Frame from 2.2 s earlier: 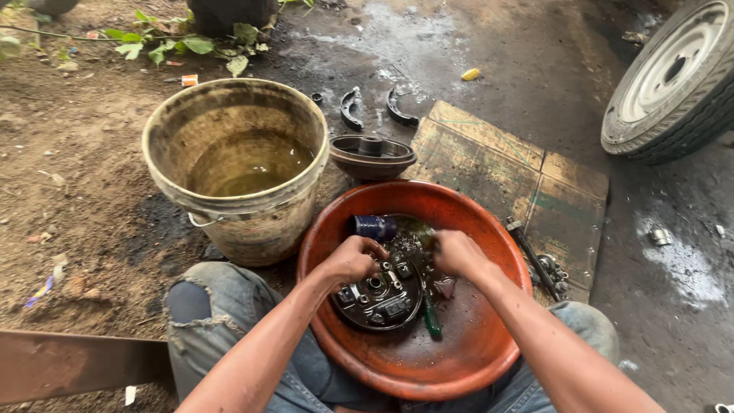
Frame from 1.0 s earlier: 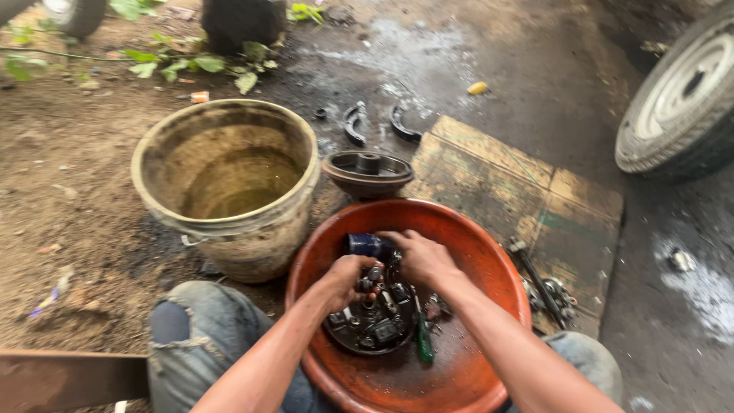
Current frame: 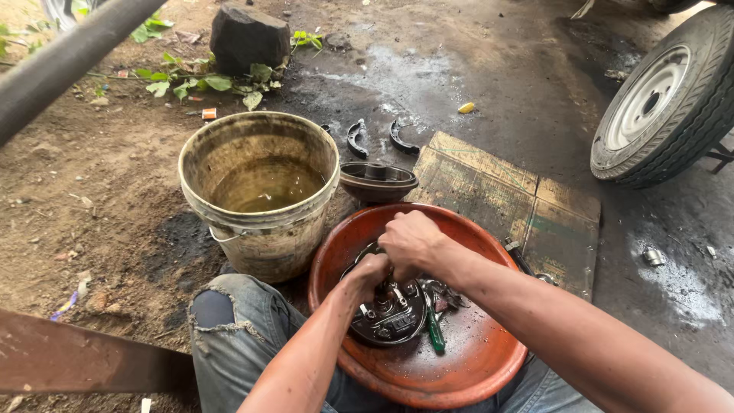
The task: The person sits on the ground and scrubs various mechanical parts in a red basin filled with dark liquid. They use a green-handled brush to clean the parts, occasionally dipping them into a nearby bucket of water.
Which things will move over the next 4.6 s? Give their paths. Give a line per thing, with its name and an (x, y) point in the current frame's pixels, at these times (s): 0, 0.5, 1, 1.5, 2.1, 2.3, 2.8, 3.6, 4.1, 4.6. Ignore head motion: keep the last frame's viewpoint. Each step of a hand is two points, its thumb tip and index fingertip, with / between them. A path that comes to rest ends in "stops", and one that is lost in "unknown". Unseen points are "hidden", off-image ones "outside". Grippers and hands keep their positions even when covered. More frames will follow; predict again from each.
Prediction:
small blue plastic cup: (419, 247) (397, 224) (283, 164) (293, 202) (288, 202) (285, 192) (339, 151) (437, 271) (434, 246) (405, 249)
handful of small metal parts: (384, 282) (371, 264) (365, 265) (358, 258) (358, 243) (360, 247) (361, 267) (400, 281) (373, 288) (378, 280)
left hand: (389, 256)/(397, 271) (369, 246)/(379, 254) (361, 245)/(367, 250) (353, 237)/(359, 243) (379, 246)/(365, 235) (363, 240)/(360, 234) (363, 252)/(361, 253) (390, 255)/(398, 268) (381, 280)/(379, 265) (383, 274)/(383, 270)
right hand: (408, 273)/(411, 258) (392, 236)/(407, 215) (287, 184)/(292, 166) (310, 201)/(304, 194) (308, 203)/(305, 197) (298, 188)/(284, 183) (368, 149)/(357, 149) (456, 281)/(445, 273) (448, 256)/(449, 244) (444, 294)/(441, 282)

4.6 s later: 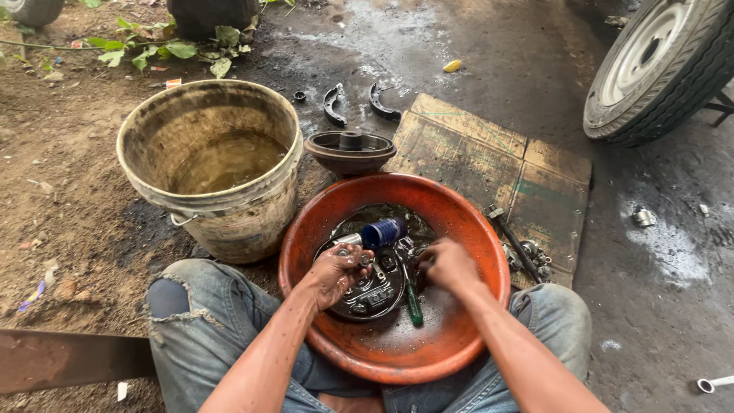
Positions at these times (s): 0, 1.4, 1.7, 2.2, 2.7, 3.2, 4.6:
handful of small metal parts: (354, 259) (370, 271) stops
left hand: (359, 253)/(360, 248) (369, 263)/(364, 261) (369, 266)/(362, 260) (371, 265)/(360, 260) (368, 269)/(359, 260) stops
right hand: (425, 269)/(423, 257) (385, 270)/(380, 265) (387, 267)/(380, 262) (383, 269)/(379, 263) (383, 270)/(378, 265) (385, 273)/(378, 268) (390, 274)/(382, 270)

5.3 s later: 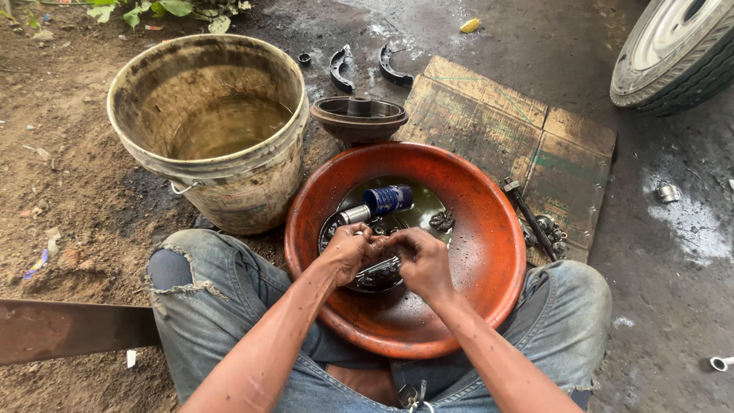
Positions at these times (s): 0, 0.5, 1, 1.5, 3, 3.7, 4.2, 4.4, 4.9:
left hand: (376, 243)/(370, 235) (375, 249)/(365, 232) (379, 245)/(371, 232) (379, 235)/(375, 232) (387, 264)/(378, 255) (379, 266)/(383, 260) (371, 258)/(388, 250) (374, 258)/(378, 251) (375, 262)/(375, 254)
right hand: (399, 247)/(389, 241) (400, 244)/(395, 236) (402, 244)/(393, 237) (403, 243)/(391, 238) (405, 248)/(397, 243) (406, 261)/(389, 260) (407, 251)/(398, 247) stops

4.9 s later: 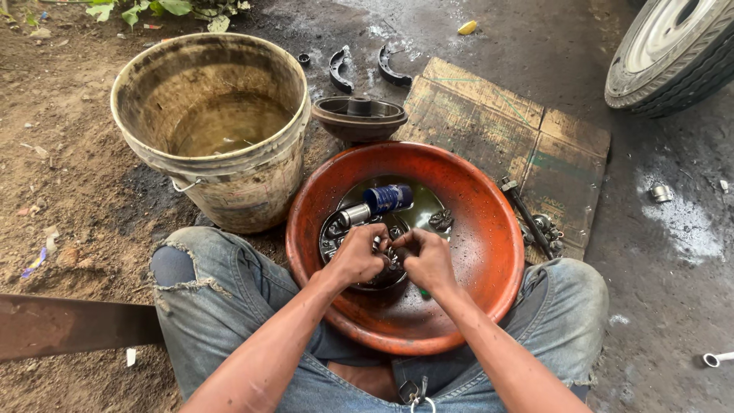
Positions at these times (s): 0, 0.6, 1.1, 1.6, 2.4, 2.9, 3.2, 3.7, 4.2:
small blue plastic cup: (388, 198) (388, 198) (388, 198) (388, 198) (388, 198) (378, 199) (426, 195) (424, 239) (431, 221)
handful of small metal parts: (382, 244) (377, 239) (372, 235) (375, 241) (375, 241) (349, 240) (366, 237) (399, 218) (395, 220)
left hand: (375, 260)/(375, 252) (384, 249)/(371, 241) (380, 248)/(370, 232) (374, 224)/(384, 224) (382, 232)/(381, 224) (356, 217)/(355, 218) (364, 208)/(366, 219) (401, 208)/(405, 208) (392, 200)/(399, 212)
right hand: (402, 251)/(396, 245) (409, 258)/(408, 248) (434, 236)/(430, 219) (410, 226)/(408, 221) (432, 233)/(413, 222) (396, 213)/(381, 182) (419, 218)/(431, 185) (430, 263)/(437, 221) (442, 244)/(430, 198)

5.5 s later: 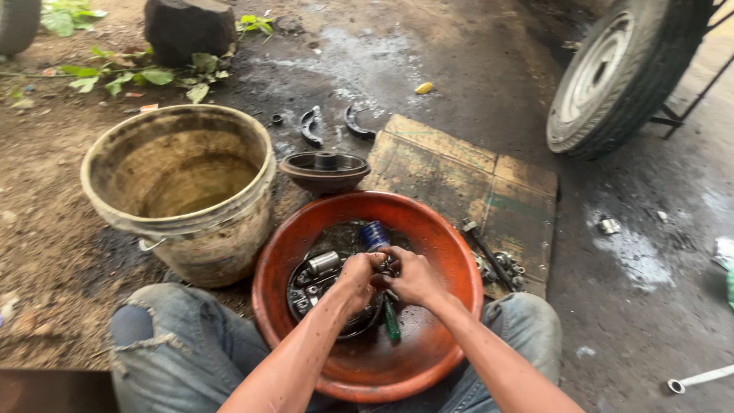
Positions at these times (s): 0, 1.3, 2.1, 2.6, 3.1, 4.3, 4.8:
small blue plastic cup: (374, 236) (374, 236) (391, 243) (438, 273) (427, 266) (345, 229) (345, 229)
round black brake backing plate with silver cylinder: (334, 296) (336, 294) (342, 294) (331, 283) (336, 289) (334, 280) (331, 282)
handful of small metal parts: (388, 266) (407, 256) hidden hidden hidden hidden hidden
left hand: (383, 255)/(390, 253) (322, 273)/(315, 254) (322, 285)/(305, 242) (331, 279)/(336, 225) (343, 283)/(332, 231) (336, 282)/(319, 234) (334, 285)/(324, 236)
right hand: (379, 278)/(382, 251) (424, 239)/(416, 231) (393, 259)/(397, 229) (404, 272)/(417, 247) (399, 256)/(404, 245) (399, 263)/(393, 253) (377, 259)/(371, 249)

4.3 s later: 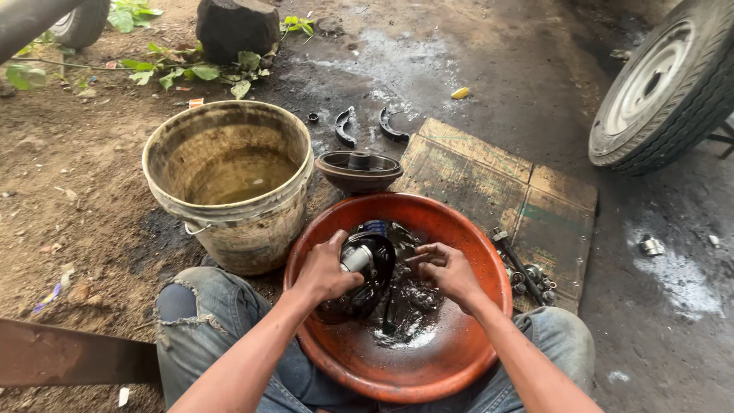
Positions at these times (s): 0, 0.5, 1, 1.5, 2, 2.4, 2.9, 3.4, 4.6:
round black brake backing plate with silver cylinder: (358, 278) (355, 279) (356, 279) (357, 279) (356, 274) (358, 282) (358, 282) (358, 282) (371, 271)
small reddish-brown sandpaper scrap: hidden (397, 267) (389, 267) (386, 270) (381, 261) (373, 273) (367, 270) (367, 269) (402, 253)
left hand: (359, 279)/(345, 232) (358, 282)/(350, 235) (359, 283)/(376, 235) (382, 283)/(382, 256) (375, 279)/(371, 262) (366, 282)/(354, 275) (355, 274)/(356, 275) (355, 266)/(357, 273) (366, 272)/(379, 228)
right hand: (421, 266)/(416, 256) (400, 260)/(395, 250) (398, 263)/(394, 245) (397, 282)/(391, 258) (387, 264)/(386, 264) (376, 273)/(372, 264) (376, 268)/(372, 265) (383, 266)/(367, 265) (414, 254)/(406, 245)

